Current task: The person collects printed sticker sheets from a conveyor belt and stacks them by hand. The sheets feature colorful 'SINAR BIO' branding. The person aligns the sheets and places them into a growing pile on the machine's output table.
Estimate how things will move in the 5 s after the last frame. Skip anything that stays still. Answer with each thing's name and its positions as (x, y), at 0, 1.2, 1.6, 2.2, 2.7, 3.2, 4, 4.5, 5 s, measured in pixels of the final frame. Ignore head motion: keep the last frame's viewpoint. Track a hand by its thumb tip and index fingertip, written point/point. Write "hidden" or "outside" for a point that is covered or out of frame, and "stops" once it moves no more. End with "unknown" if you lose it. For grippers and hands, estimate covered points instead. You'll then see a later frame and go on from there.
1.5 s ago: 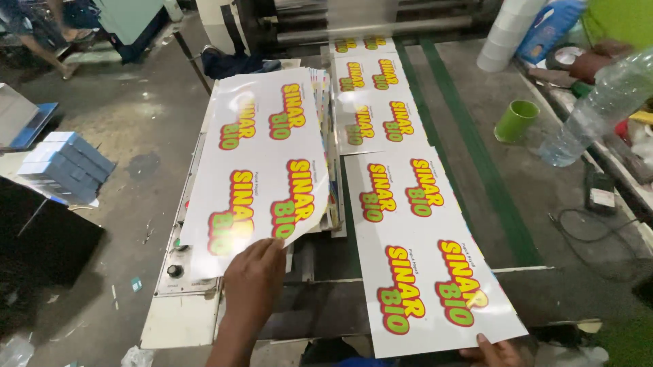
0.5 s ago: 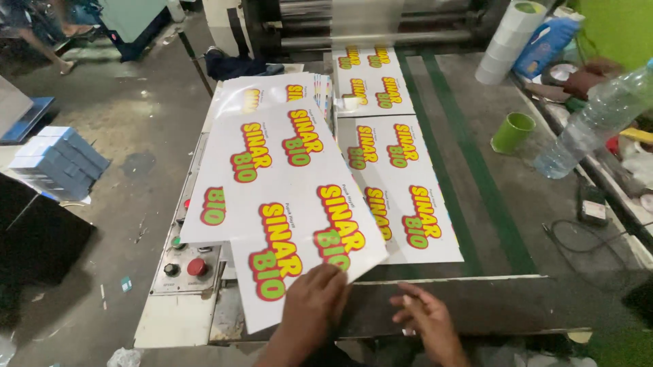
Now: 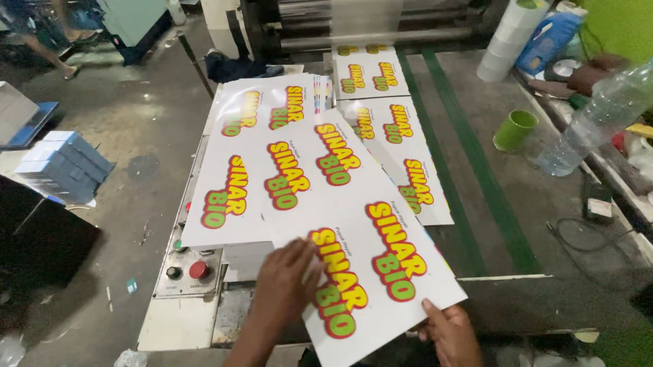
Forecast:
SINAR BIO printed sheet: (345, 224) (407, 240) (400, 211) (368, 82) stops
SINAR BIO printed sheet: (245, 155) (262, 165) (268, 166) (275, 177) (330, 201) (411, 234) (405, 240) (401, 210) (373, 113)
SINAR BIO printed sheet: hidden hidden hidden hidden (245, 190) (273, 176) (268, 175) (268, 186) (294, 215)
left hand: (319, 269)/(312, 249) (290, 252)/(279, 254) (284, 251)/(280, 245) (316, 270)/(318, 249) (353, 296)/(348, 273) (288, 272)/(287, 245) (278, 251)/(276, 239) (285, 259)/(283, 246) (332, 297)/(331, 281)
right hand: (424, 304)/(420, 294) (468, 342)/(471, 327) (451, 297)/(451, 291) (420, 296)/(416, 282) (403, 286)/(398, 282) (472, 323)/(470, 312) (470, 330)/(471, 318) (469, 287)/(464, 283) (405, 309)/(399, 295)

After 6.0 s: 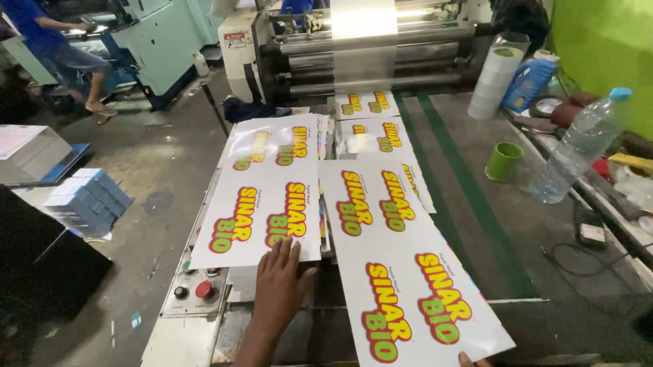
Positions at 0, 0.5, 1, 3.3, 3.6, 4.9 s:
SINAR BIO printed sheet: hidden hidden (404, 245) (361, 127) stops
SINAR BIO printed sheet: (265, 183) (272, 180) (271, 176) hidden hidden (364, 131)
left hand: (311, 271)/(297, 246) (299, 264)/(295, 252) (293, 257)/(292, 250) (295, 265)/(291, 259) (297, 268)/(293, 261) (251, 279)/(244, 269)

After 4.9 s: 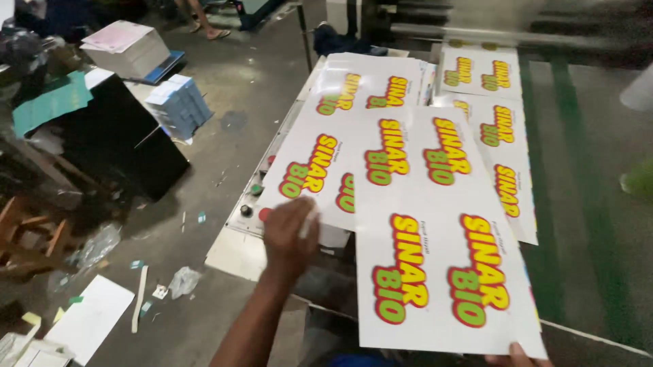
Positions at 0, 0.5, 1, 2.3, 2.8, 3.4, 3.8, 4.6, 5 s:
SINAR BIO printed sheet: hidden hidden (483, 262) (542, 64) stops
SINAR BIO printed sheet: (345, 133) (345, 133) (345, 133) (380, 169) (434, 206) (498, 265) (494, 246) (561, 69) (561, 69)
SINAR BIO printed sheet: hidden hidden hidden (308, 166) (308, 166) (374, 140) (380, 145) (423, 183) (448, 212)
left hand: (315, 220)/(311, 209) (253, 212)/(241, 215) (249, 212)/(241, 212) (394, 267)/(397, 252) (414, 288)/(412, 266) (356, 226)/(357, 216) (364, 228)/(362, 219) (411, 287)/(413, 273) (427, 325)/(429, 295)

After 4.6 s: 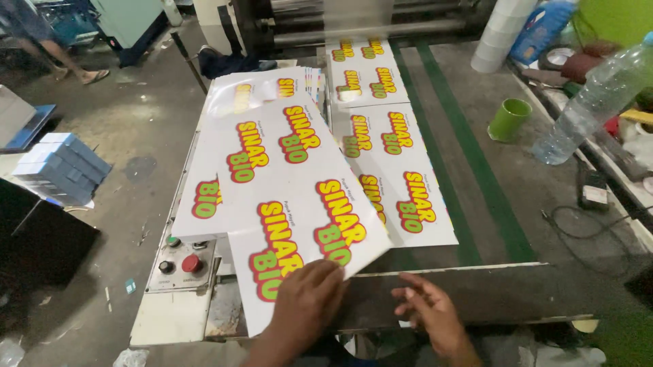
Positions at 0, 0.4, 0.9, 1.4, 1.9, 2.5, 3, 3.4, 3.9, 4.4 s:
SINAR BIO printed sheet: (290, 200) (321, 218) (382, 234) (415, 241) (393, 210) (369, 98) stops
SINAR BIO printed sheet: (202, 189) (202, 189) (202, 189) (252, 161) (259, 170) (287, 202) (341, 217) (401, 225) (410, 246) (392, 210)
SINAR BIO printed sheet: hidden hidden hidden hidden hidden (246, 154) (246, 154) (246, 154) (250, 168) (263, 175)
left hand: (342, 285)/(339, 272) (366, 315)/(359, 287) (286, 245)/(265, 220) (271, 237)/(267, 230) (283, 248)/(279, 243) (340, 287)/(338, 277) (355, 292)/(347, 273) (292, 250)/(273, 220) (271, 247)/(269, 232) (291, 253)/(288, 242)
right hand: (411, 291)/(405, 276) (404, 293)/(396, 291) (469, 320)/(464, 311) (482, 337)/(480, 325) (448, 291)/(444, 291) (422, 296)/(417, 282) (422, 302)/(416, 293) (472, 326)/(468, 317) (481, 342)/(482, 329) (449, 281)/(446, 280)

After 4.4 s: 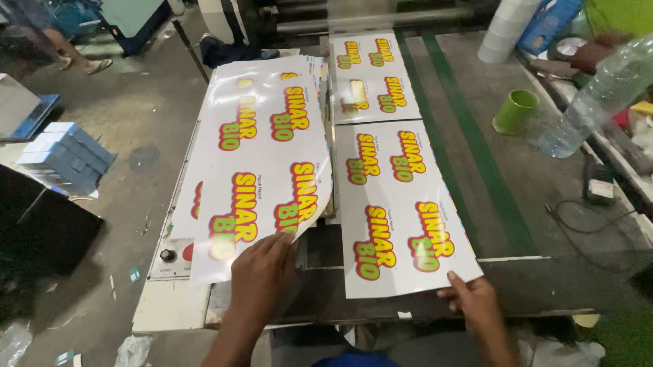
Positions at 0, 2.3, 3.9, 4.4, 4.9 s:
SINAR BIO printed sheet: (396, 204) (342, 61) (342, 61) (342, 61) hidden
SINAR BIO printed sheet: (263, 168) (401, 223) (362, 91) stops
SINAR BIO printed sheet: hidden (245, 155) hidden hidden (391, 197)
SINAR BIO printed sheet: hidden hidden (272, 174) (248, 169) (247, 170)
left hand: (293, 248)/(289, 236) (269, 237)/(264, 228) (324, 264)/(299, 226) (280, 254)/(279, 224) (276, 242)/(277, 222)
right hand: (451, 276)/(448, 275) (460, 302)/(462, 290) unknown

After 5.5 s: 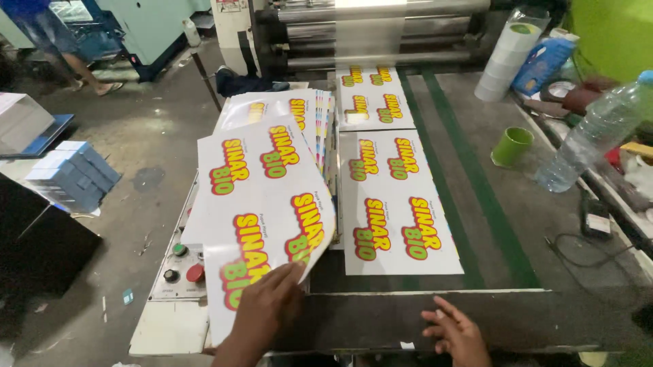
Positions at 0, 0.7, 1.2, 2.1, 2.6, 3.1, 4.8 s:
SINAR BIO printed sheet: (267, 214) (352, 246) (373, 238) (404, 227) (389, 190) (389, 173) (389, 173)
SINAR BIO printed sheet: hidden (243, 172) (267, 173) (264, 185) (257, 181) (257, 204) (397, 232)
SINAR BIO printed sheet: hidden hidden hidden (313, 228) (313, 228) (313, 228) (254, 170)
left hand: (296, 289)/(300, 265) (321, 277)/(314, 252) (289, 260)/(287, 243) (268, 249)/(267, 241) (284, 244)/(282, 234) (298, 255)/(294, 244) (279, 255)/(279, 241)
right hand: (443, 310)/(440, 301) (439, 329)/(434, 316) unknown

